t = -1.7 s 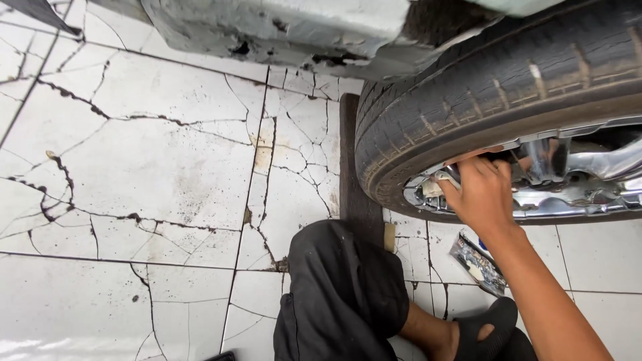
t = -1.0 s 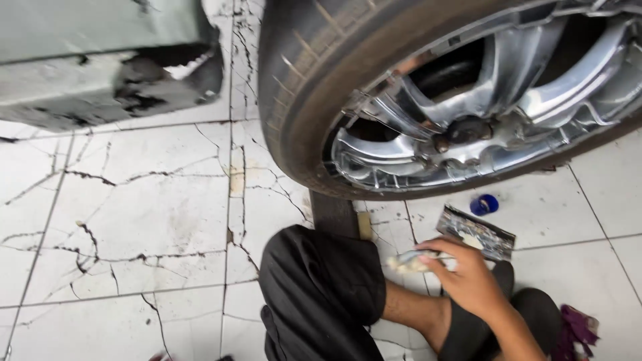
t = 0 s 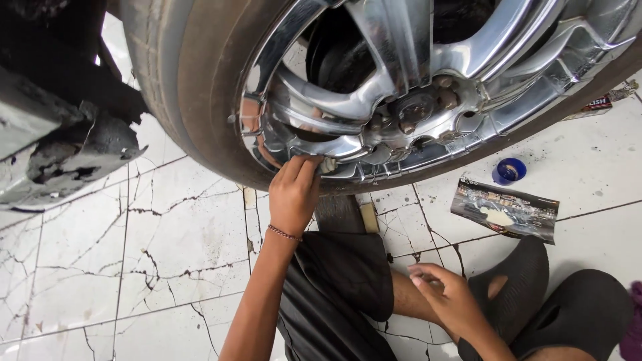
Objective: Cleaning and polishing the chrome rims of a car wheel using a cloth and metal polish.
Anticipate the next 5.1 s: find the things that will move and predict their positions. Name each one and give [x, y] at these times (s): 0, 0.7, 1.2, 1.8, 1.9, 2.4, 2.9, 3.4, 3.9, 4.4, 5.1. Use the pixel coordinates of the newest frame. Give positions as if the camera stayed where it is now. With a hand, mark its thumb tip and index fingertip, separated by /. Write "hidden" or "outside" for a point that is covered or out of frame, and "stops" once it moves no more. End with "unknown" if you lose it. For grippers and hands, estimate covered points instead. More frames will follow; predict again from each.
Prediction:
small off-white polishing cloth: [324, 164] [335, 172] [378, 167] [342, 173] [343, 172] [352, 187] [345, 182] [341, 169] [361, 174] [367, 167] [351, 172]
left hand: [316, 175]/[320, 160] [332, 180]/[331, 167] [370, 181]/[371, 172] [333, 178]/[330, 174] [335, 177]/[331, 172] [344, 186]/[337, 180] [345, 181]/[331, 184] [342, 167]/[323, 145] [363, 170]/[334, 141] [372, 163]/[339, 142] [358, 168]/[339, 141]
right hand: [415, 280]/[409, 269] [416, 287]/[412, 277] [417, 286]/[412, 278] [414, 288]/[408, 278] [414, 288]/[409, 279] [415, 287]/[409, 279] [414, 286]/[408, 278] [414, 287]/[408, 279] [414, 289]/[408, 278] [415, 280]/[412, 267] [399, 307]/[393, 289]

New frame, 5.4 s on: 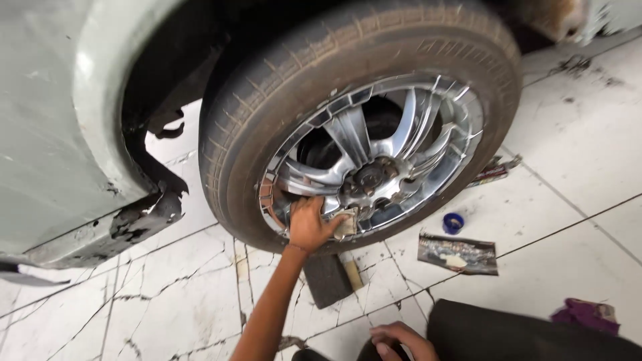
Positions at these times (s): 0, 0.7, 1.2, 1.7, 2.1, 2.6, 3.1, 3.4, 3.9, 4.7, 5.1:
small off-white polishing cloth: [344, 225] [344, 222] [337, 228] [344, 221] [335, 221] [331, 219] [337, 218] [347, 209] [346, 209] [339, 216] [328, 219]
left hand: [343, 219]/[320, 208] [349, 219]/[323, 205] [339, 226]/[327, 207] [345, 220]/[328, 196] [339, 221]/[327, 195] [336, 217]/[324, 195] [340, 216]/[323, 195] [347, 207]/[311, 184] [347, 208]/[316, 185] [338, 212]/[321, 193] [323, 216]/[321, 193]
right hand: [383, 347]/[378, 335] [416, 310]/[414, 301] [416, 319]/[411, 307] [419, 318]/[415, 306] [416, 313]/[410, 299] [414, 310]/[408, 297] [414, 313]/[407, 299] [411, 312]/[405, 296] [408, 307]/[406, 297] [406, 304]/[405, 294] [408, 309]/[403, 295]

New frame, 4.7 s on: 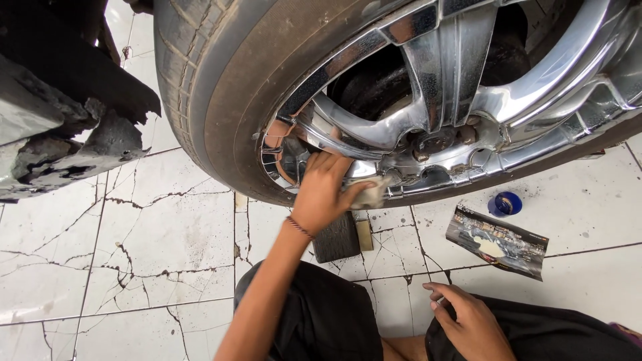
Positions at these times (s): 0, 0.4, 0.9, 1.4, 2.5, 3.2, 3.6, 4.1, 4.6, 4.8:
small off-white polishing cloth: [370, 193] [354, 194] [381, 190] [346, 196] [385, 184] [369, 191] [381, 184] [384, 182] [382, 180] [383, 187]
left hand: [370, 186]/[350, 156] [347, 187]/[350, 156] [381, 184]/[343, 140] [340, 189]/[346, 163] [389, 176]/[358, 147] [372, 184]/[350, 144] [379, 184]/[345, 139] [384, 178]/[349, 144] [381, 182]/[351, 142] [391, 180]/[355, 148]

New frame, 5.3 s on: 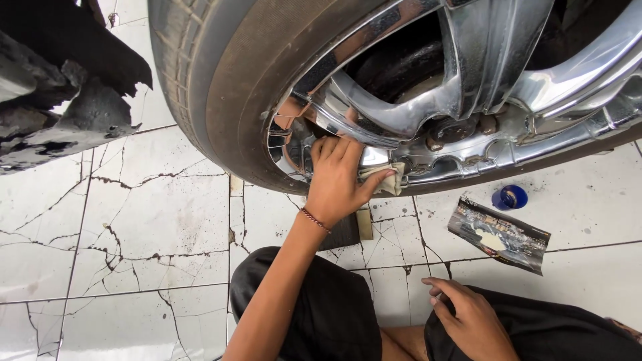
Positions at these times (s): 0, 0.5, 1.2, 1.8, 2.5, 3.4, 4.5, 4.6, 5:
small off-white polishing cloth: [387, 179] [387, 180] [357, 178] [353, 179] [341, 176] [351, 169] [356, 171] [358, 171] [369, 173]
left hand: [396, 173]/[371, 127] [394, 174]/[371, 125] [349, 169]/[361, 139] [356, 168]/[361, 131] [341, 152]/[354, 127] [338, 155]/[353, 128] [349, 164]/[347, 131] [350, 161]/[345, 131] [368, 160]/[345, 140]

